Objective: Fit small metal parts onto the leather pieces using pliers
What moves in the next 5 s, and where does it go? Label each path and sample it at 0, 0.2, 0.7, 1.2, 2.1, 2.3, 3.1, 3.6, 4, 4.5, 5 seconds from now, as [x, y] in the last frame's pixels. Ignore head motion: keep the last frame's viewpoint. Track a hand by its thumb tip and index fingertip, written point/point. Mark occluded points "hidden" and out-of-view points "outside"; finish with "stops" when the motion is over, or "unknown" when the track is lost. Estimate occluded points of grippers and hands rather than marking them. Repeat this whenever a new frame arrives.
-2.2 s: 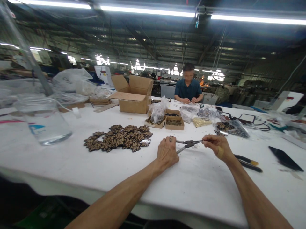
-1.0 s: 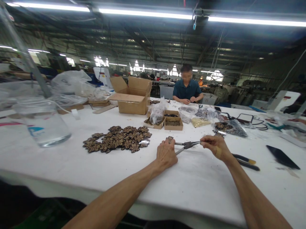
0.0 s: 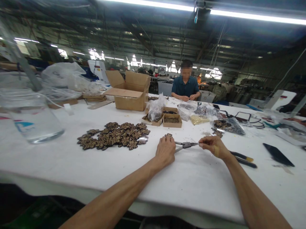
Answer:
grey needle-nose pliers: [186, 145] [186, 146] [183, 144] [181, 139] [180, 138] [180, 140] [183, 140] stops
right hand: [200, 145]/[200, 144] [199, 147]/[199, 147] [200, 152]/[199, 151] [198, 151]/[198, 151] [209, 145]/[205, 142] [207, 144]/[205, 144] [199, 138]/[199, 139] [199, 138]/[200, 141] [199, 137]/[198, 139] [196, 140]/[196, 138] [197, 139]/[197, 138]

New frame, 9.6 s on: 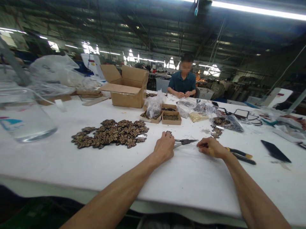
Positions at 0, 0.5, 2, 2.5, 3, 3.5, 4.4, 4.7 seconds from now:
grey needle-nose pliers: [185, 142] [182, 134] [184, 137] stops
left hand: [170, 149]/[174, 142] [168, 144]/[172, 136] [167, 146]/[173, 138] [169, 147]/[174, 138] [171, 150]/[176, 140] stops
right hand: [201, 150]/[199, 148] [199, 147]/[199, 146] [205, 137]/[206, 139] [202, 135]/[200, 135] [203, 134]/[202, 135] [203, 134]/[201, 135] [202, 137]/[200, 135] [202, 137]/[199, 135]

